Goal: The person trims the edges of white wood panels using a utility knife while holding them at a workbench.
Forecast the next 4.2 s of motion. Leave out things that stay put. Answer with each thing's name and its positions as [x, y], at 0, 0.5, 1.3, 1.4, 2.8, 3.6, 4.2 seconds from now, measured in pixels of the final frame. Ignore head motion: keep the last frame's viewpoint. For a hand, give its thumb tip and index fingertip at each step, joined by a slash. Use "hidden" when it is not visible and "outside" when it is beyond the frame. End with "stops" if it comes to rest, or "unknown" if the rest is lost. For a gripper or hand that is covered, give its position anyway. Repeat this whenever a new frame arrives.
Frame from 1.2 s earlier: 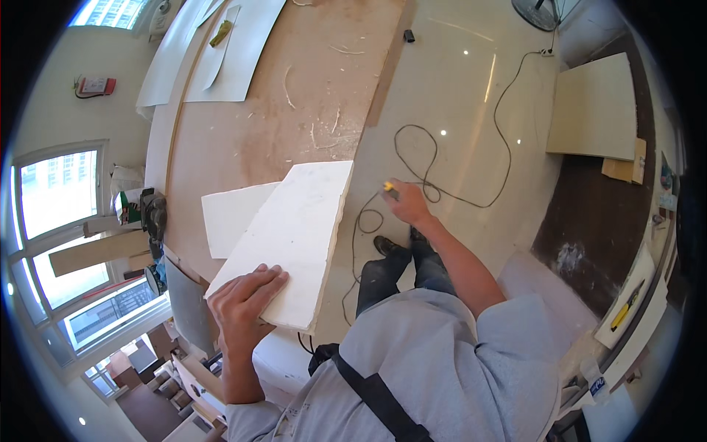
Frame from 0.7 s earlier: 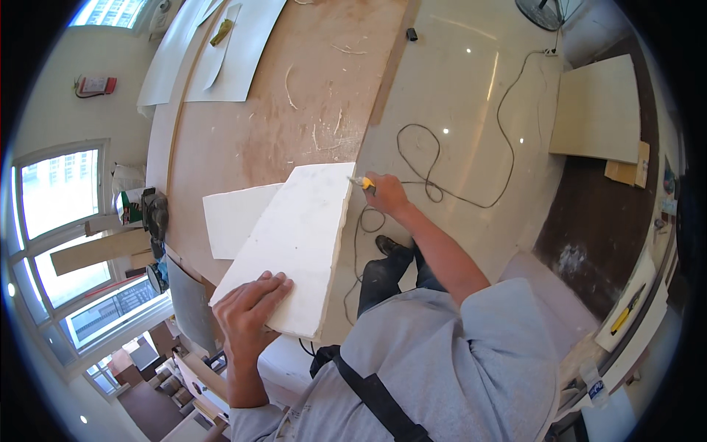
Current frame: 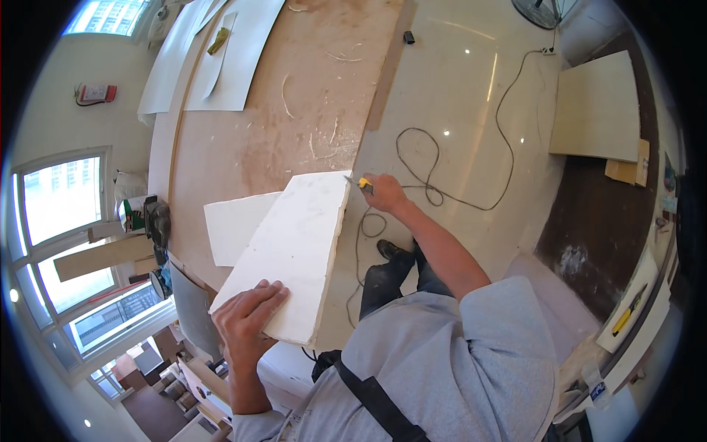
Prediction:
narrow white wood panel: [292, 252] [293, 257] [210, 211] [197, 217] [274, 257] [269, 271] [276, 272]
yellow and black utility knife: [363, 185] [375, 174] [298, 162] [292, 165] [327, 174] [416, 119] [337, 172]
left hand: [285, 309]/[282, 287] [287, 310]/[287, 285] [228, 306]/[172, 296] [200, 300]/[140, 306] [259, 308]/[251, 303] [252, 333]/[242, 328] [254, 340]/[242, 333]
right hand: [364, 187]/[366, 181] [370, 179]/[375, 176] [285, 222]/[279, 178] [281, 225]/[276, 177] [325, 178]/[338, 171] [405, 127]/[414, 123] [340, 176]/[349, 167]

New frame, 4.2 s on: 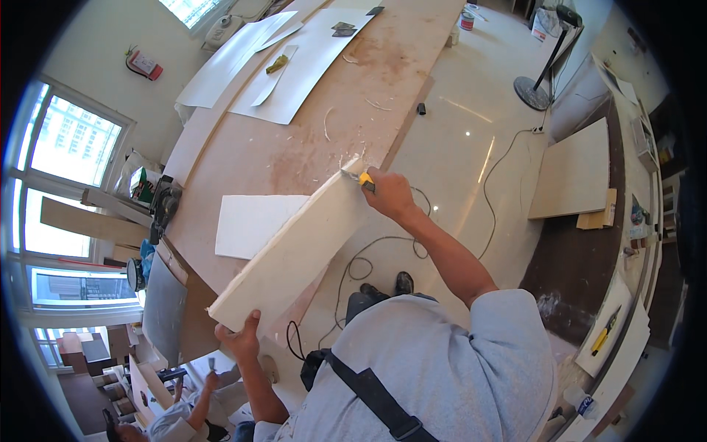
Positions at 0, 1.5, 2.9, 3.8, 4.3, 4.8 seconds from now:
narrow white wood panel: [295, 248] [264, 297] [275, 348] [300, 374] [305, 375] [262, 306]
yellow and black utility knife: [365, 180] [399, 155] [286, 181] [283, 168] [287, 170] [291, 173]
left hand: [254, 307]/[241, 302] [224, 358]/[214, 354] [299, 398]/[300, 389] [337, 408]/[340, 402] [341, 413]/[341, 411] [282, 342]/[285, 343]
right hand: [366, 184]/[374, 178] [389, 159]/[399, 159] [279, 176]/[286, 178] [280, 168]/[285, 164] [285, 188]/[284, 181] [291, 209]/[293, 199]

